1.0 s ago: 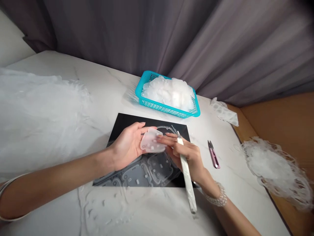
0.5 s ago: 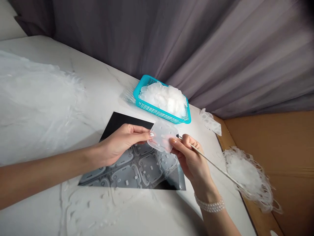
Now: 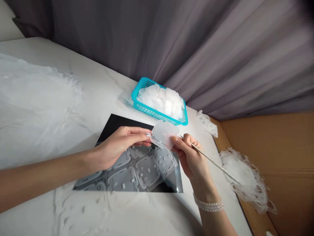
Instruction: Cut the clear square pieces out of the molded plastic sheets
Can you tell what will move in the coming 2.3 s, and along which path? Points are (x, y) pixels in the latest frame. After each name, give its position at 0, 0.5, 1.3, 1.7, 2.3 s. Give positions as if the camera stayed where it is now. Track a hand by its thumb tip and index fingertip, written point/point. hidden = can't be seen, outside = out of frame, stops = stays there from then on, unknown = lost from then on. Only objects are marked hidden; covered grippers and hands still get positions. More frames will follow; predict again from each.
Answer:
long white-wrapped cutting blade: (209, 159) (180, 119) (190, 181) (188, 186) (176, 198)
left hand: (152, 133)/(154, 135) (153, 152)/(158, 155) (148, 191)/(159, 173) (147, 192)/(159, 173) (154, 192)/(158, 170)
right hand: (176, 137)/(191, 150) (183, 108)/(185, 111) (165, 166)/(163, 169) (163, 167)/(162, 170) (162, 172)/(157, 166)

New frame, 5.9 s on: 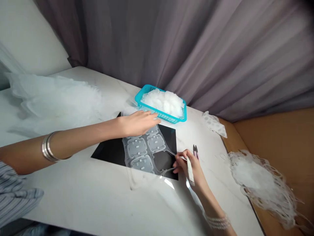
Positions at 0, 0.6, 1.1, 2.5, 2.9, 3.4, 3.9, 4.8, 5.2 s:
long white-wrapped cutting blade: (189, 170) (163, 167) (186, 174) (154, 157) (151, 153) (140, 160) (137, 172) (134, 188) (131, 184)
clear molded plastic sheet: (143, 141) (144, 138) (141, 131) stops
left hand: (150, 126)/(158, 125) (134, 155)/(143, 143) (129, 164)/(139, 155) (120, 169)/(124, 153) (121, 175)/(123, 156) (116, 172)/(121, 154) (117, 177)/(120, 154) (117, 181)/(117, 164) (116, 187)/(114, 168)
right hand: (176, 153)/(185, 158) (158, 147)/(157, 147) (167, 145)/(162, 141) (135, 145)/(132, 142) (127, 150)/(125, 148) (120, 152)/(118, 152) (123, 157)/(117, 158) (121, 166)/(113, 159) (118, 170)/(108, 162)

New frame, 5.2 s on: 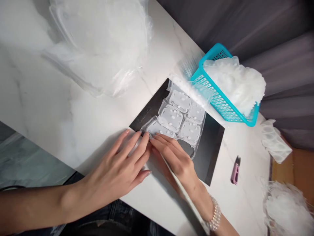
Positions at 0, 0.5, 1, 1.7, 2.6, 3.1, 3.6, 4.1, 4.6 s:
long white-wrapped cutting blade: (180, 186) (179, 183) (179, 186) (175, 190) (208, 95) (275, 100) (267, 160) (205, 182) (195, 177)
clear molded plastic sheet: (182, 111) (182, 111) (182, 111) (182, 111) (172, 117) (192, 112) (196, 113) (201, 114) (201, 114)
left hand: (149, 168)/(149, 146) (149, 168)/(150, 145) (150, 169)/(152, 141) (144, 165)/(148, 146) (182, 75)/(175, 75) (223, 54)/(227, 50) unknown
right hand: (157, 154)/(149, 142) (157, 152)/(158, 154) (158, 152)/(156, 154) (156, 154)/(150, 152) (208, 101)/(205, 102) (258, 99)/(250, 100) (285, 153)/(221, 136) (181, 153)/(178, 146) (177, 146)/(173, 137)

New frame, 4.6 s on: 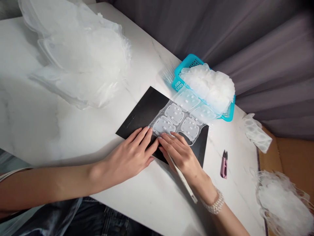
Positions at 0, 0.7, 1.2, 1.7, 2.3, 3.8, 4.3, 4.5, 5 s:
long white-wrapped cutting blade: (180, 174) (177, 173) (256, 121) (250, 131) (244, 133) (186, 145) (190, 165) (215, 154) (192, 137)
clear molded plastic sheet: (182, 115) (182, 115) (186, 113) (191, 114) (188, 112) (188, 116) stops
clear square plastic piece: hidden hidden (203, 111) (195, 112) (201, 115) (159, 135) stops
left hand: (153, 156)/(156, 139) (153, 154)/(156, 139) (152, 154)/(160, 137) (180, 123)/(182, 119) (185, 122)/(184, 122) (174, 135)/(170, 125) (176, 137)/(174, 123) (172, 136)/(175, 125) (170, 138)/(175, 127)
right hand: (162, 148)/(157, 140) (164, 146)/(154, 137) (225, 110)/(223, 107) (223, 116)/(218, 110) (226, 118)/(224, 114) (177, 139)/(171, 132) (182, 143)/(175, 136) (193, 135)/(186, 135) (176, 136)/(171, 132)

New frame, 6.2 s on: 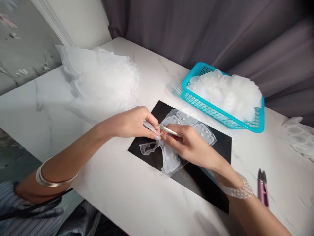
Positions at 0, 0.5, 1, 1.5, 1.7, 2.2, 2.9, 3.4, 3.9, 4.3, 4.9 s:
long white-wrapped cutting blade: (168, 130) (181, 128) (267, 179) (245, 141) (236, 141) (241, 142) (262, 154) (269, 160) (267, 151) (295, 130) (227, 151)
clear molded plastic sheet: (181, 136) (181, 137) (180, 143) (177, 145) (177, 145) (177, 145) (177, 145) (177, 145) (177, 145) (177, 145) (176, 142)
clear square plastic piece: (150, 127) (155, 132) (163, 137) (181, 144) (182, 141) (185, 142) (189, 137) (188, 131) (189, 133) (214, 115) hidden
left hand: (159, 135)/(157, 137) (174, 145)/(176, 147) (181, 147)/(184, 149) (174, 134)/(186, 145) (174, 132)/(191, 137) (174, 138)/(193, 138) (174, 132)/(185, 128) (174, 127)/(178, 112) (177, 130)/(187, 120) (173, 123)/(177, 111) (160, 126)/(161, 119)
right hand: (163, 135)/(166, 144) (167, 132)/(161, 134) (184, 149)/(182, 140) (204, 136)/(196, 137) (195, 143)/(192, 147) (199, 144)/(196, 147) (203, 147)/(196, 142) (209, 147)/(199, 141) (216, 143)/(221, 136) (238, 116)/(231, 117) (223, 147)/(221, 150)

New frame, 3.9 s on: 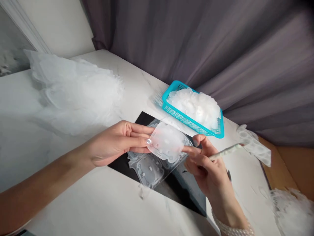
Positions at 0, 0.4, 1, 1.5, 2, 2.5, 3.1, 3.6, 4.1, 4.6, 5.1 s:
long white-wrapped cutting blade: (222, 153) (236, 136) (199, 155) (200, 188) (192, 215) (206, 136) (227, 176) (219, 191) (217, 201) (206, 212) (196, 220)
clear molded plastic sheet: (156, 156) (156, 156) (157, 151) (162, 158) (169, 159) (158, 150) (158, 158) (154, 150) stops
clear square plastic piece: (167, 142) (186, 125) hidden hidden hidden hidden hidden hidden hidden hidden hidden
left hand: (156, 140)/(165, 130) (153, 134)/(157, 122) (142, 136)/(143, 129) (153, 136)/(154, 141) (166, 156)/(172, 151) (164, 166)/(165, 154) outside (170, 189)/(175, 170) (168, 189)/(175, 171) (170, 189)/(174, 171) (170, 189)/(170, 168)
right hand: (189, 150)/(192, 143) (202, 126)/(199, 126) (196, 153)/(195, 155) (183, 180)/(178, 182) (183, 188)/(185, 198) (190, 140)/(197, 148) (232, 163)/(198, 163) (187, 176)/(181, 170) (185, 178)/(178, 173) (183, 183)/(176, 176) (179, 180)/(169, 169)

